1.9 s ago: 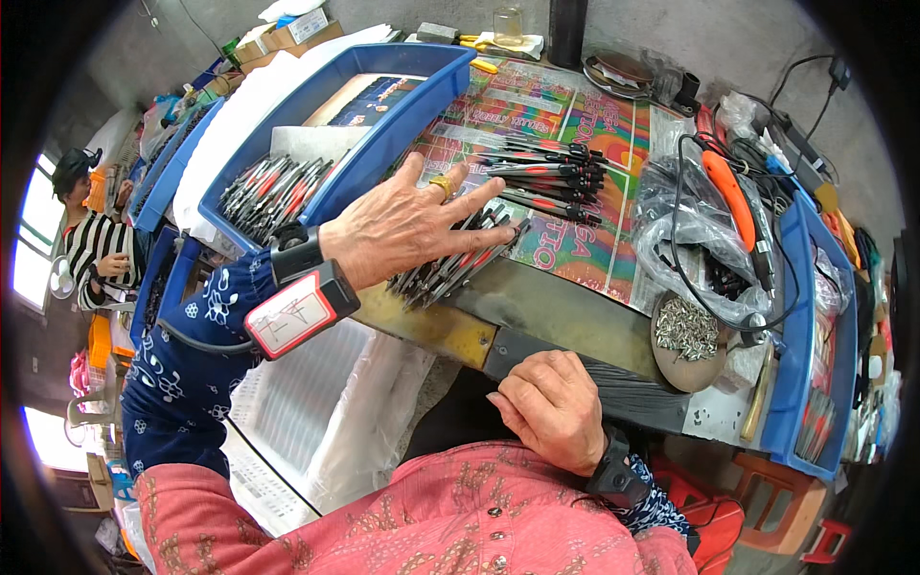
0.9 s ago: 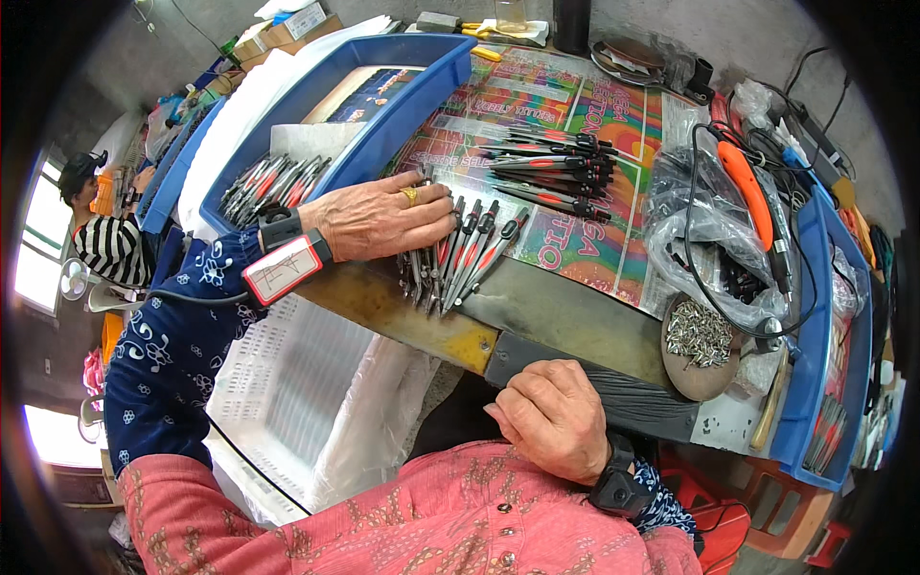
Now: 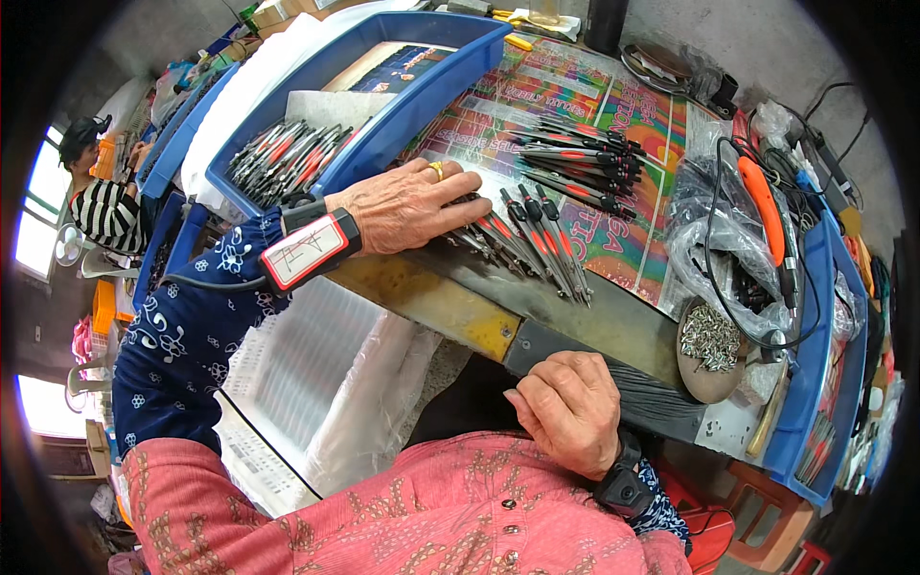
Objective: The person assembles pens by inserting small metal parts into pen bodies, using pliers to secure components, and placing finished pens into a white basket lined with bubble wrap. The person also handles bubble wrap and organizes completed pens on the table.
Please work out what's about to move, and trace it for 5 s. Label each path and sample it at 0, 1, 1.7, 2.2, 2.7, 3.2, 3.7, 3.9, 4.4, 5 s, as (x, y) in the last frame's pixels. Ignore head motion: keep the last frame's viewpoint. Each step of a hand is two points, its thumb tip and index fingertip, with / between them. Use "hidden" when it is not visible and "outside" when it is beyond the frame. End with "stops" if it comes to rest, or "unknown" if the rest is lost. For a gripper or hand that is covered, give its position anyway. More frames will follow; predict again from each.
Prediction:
bunch of black and red pens: (515, 237) (387, 268) (316, 319) (327, 316) (326, 322) (322, 326) stops
translucent white wrap sheet: (313, 377) (313, 377) (313, 377) (313, 377) (313, 377) (313, 377) (313, 377) (268, 341) (285, 336) (285, 337)
left hand: (431, 224)/(493, 200) (377, 272)/(382, 234) (324, 344)/(317, 331) (341, 340)/(331, 326) (350, 344)/(329, 315) (344, 354)/(334, 334) (369, 352)/(365, 331) (380, 338)/(384, 315) (371, 352)/(374, 343) (384, 341)/(378, 322)
right hand: (514, 395)/(526, 385) (535, 380)/(545, 373) (554, 370)/(565, 365) (595, 363)/(599, 366) (598, 357)/(601, 364) (604, 355)/(607, 359) (605, 357)/(611, 362) (600, 359)/(605, 364) (584, 364)/(589, 370) (588, 365)/(591, 365)

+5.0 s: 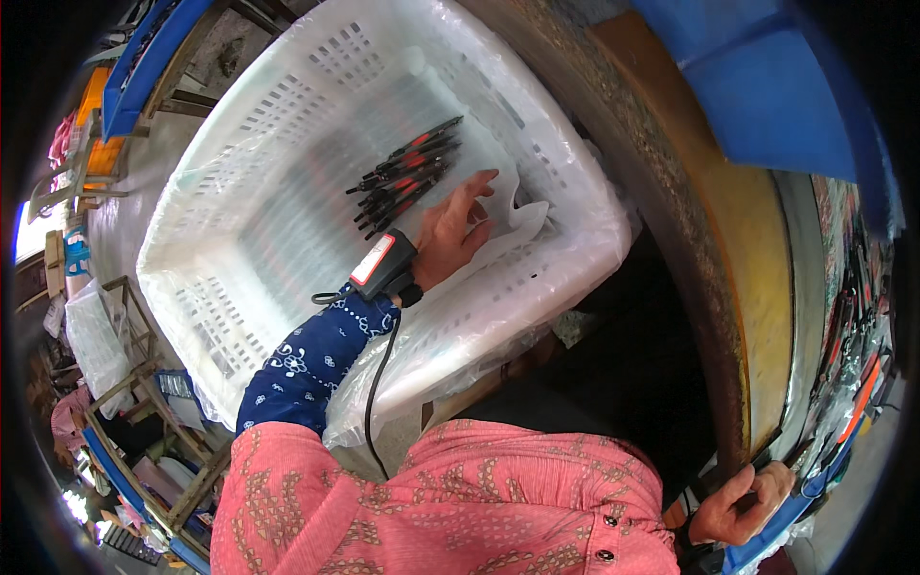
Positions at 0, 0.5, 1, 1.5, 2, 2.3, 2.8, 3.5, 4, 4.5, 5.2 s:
black pen with red grip: hidden hidden hidden hidden hidden hidden hidden hidden (417, 193) (464, 223) (504, 240)
left hand: (489, 226)/(495, 195) (524, 233)/(528, 206) (504, 233)/(521, 212) (513, 232)/(530, 217) (516, 232)/(536, 220) (506, 237)/(528, 218) (515, 234)/(535, 220) (427, 205)/(427, 193) (405, 215)/(399, 200) (449, 242)/(448, 226) (485, 258)/(488, 240)

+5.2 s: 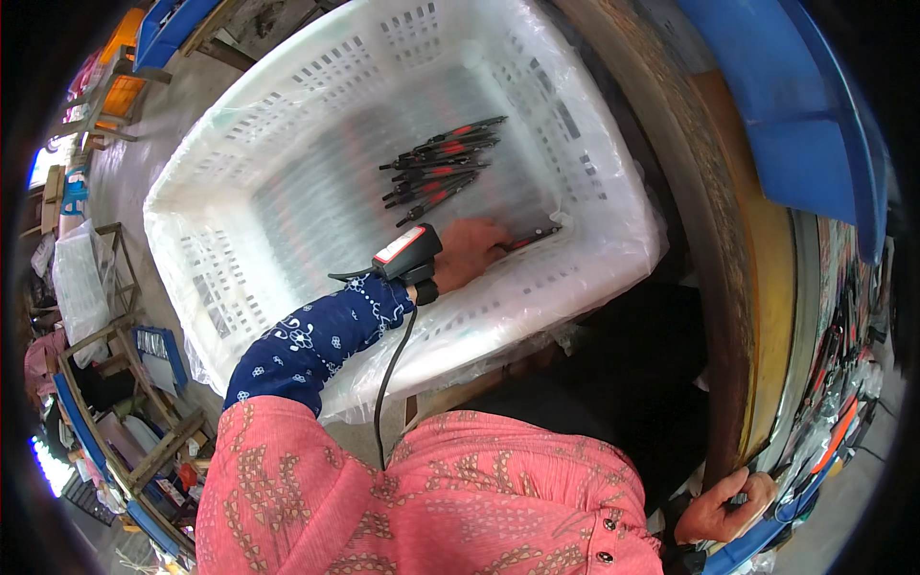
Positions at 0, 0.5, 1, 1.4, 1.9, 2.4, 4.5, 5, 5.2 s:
black pen with red grip: hidden hidden (439, 193) (439, 197) (509, 231) stops
black pen with red grip: hidden hidden hidden hidden hidden hidden (472, 200) (503, 218) (507, 219)
left hand: (500, 256)/(505, 240) (498, 254)/(509, 242) (437, 206)/(437, 193) (434, 215)/(432, 208) (492, 237)/(494, 231) (498, 235)/(501, 224) (451, 213)/(452, 199) (481, 236)/(479, 222) (482, 235)/(483, 220)

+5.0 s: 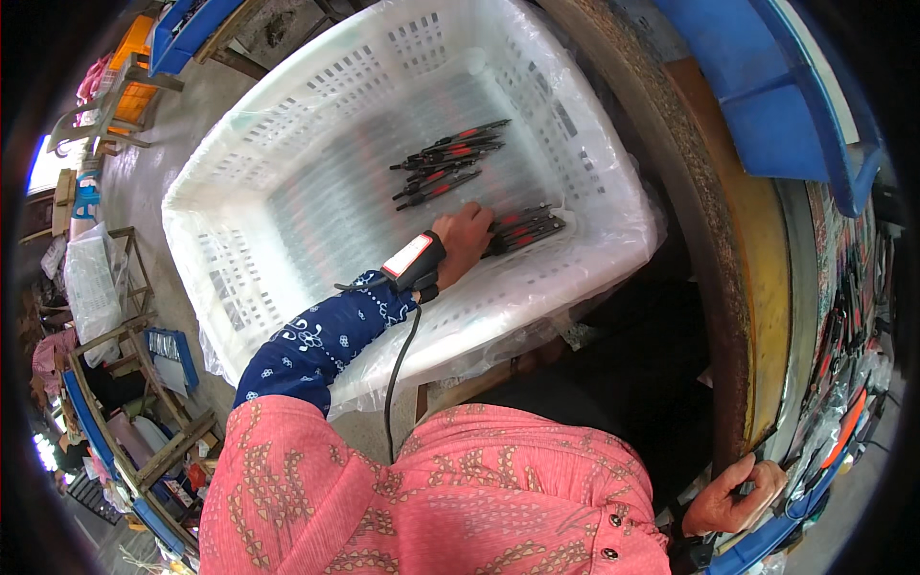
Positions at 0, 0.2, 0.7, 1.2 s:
left hand: (488, 236)/(486, 222) (490, 235)/(491, 220) (435, 199)/(438, 184) (425, 208)/(423, 192)

